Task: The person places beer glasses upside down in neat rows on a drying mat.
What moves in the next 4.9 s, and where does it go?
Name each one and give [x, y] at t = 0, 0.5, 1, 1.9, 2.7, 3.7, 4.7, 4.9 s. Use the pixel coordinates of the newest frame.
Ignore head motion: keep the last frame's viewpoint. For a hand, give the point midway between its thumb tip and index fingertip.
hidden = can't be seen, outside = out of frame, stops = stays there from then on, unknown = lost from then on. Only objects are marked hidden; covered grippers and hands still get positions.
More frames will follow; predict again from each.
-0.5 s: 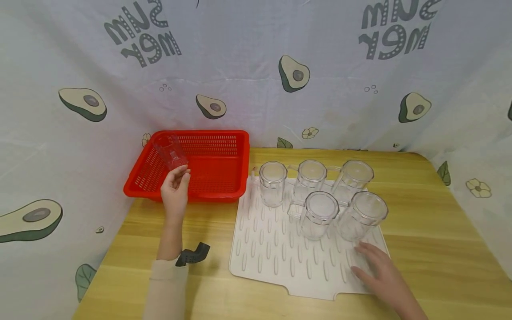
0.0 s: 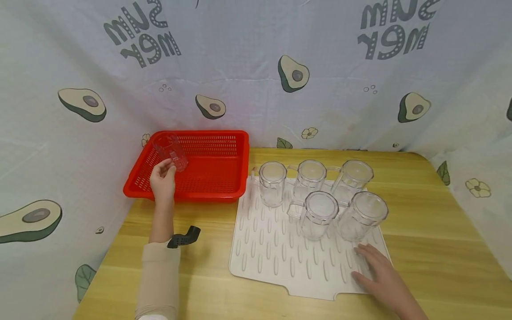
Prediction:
clear beer glass with handle: [171, 153] [171, 153] [171, 153] [170, 159] [170, 164] [183, 155] [201, 157] [208, 162]
left hand: [180, 163] [175, 157] [182, 160] [171, 155] [165, 159] [171, 155] [180, 164] [185, 168]

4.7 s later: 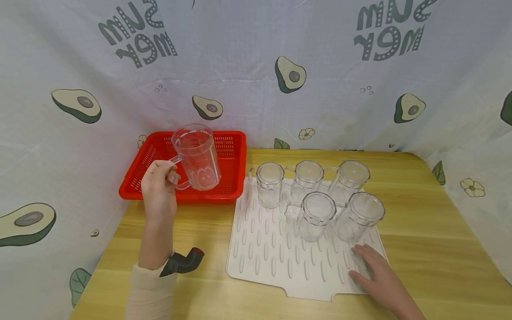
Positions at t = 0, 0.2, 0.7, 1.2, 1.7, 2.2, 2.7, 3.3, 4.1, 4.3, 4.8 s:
clear beer glass with handle: [198, 158] [205, 163] [225, 173] [247, 183] [260, 192] [263, 196] [266, 197] [269, 198] [271, 200] [271, 200] [273, 204]
left hand: [176, 165] [182, 169] [201, 178] [225, 187] [237, 194] [240, 195] [243, 197] [246, 198] [247, 199] stops
right hand: [362, 264] [362, 264] [362, 264] [362, 264] [364, 257] [363, 248] [352, 235] [320, 231] [296, 232] [294, 229] [297, 222]

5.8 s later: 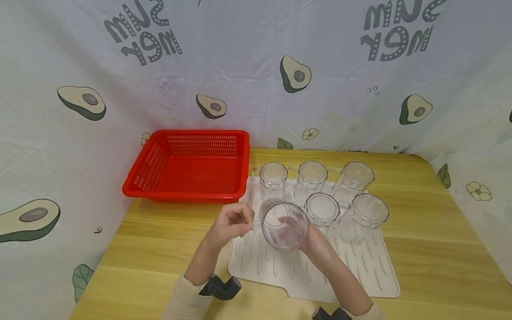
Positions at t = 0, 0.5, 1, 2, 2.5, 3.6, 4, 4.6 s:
clear beer glass with handle: [284, 224] [285, 231] [288, 243] [285, 247] [285, 245] [283, 236] [281, 229] [280, 224]
left hand: [259, 227] [261, 242] [263, 253] [269, 212] [267, 217] [268, 220] [269, 215] [269, 210]

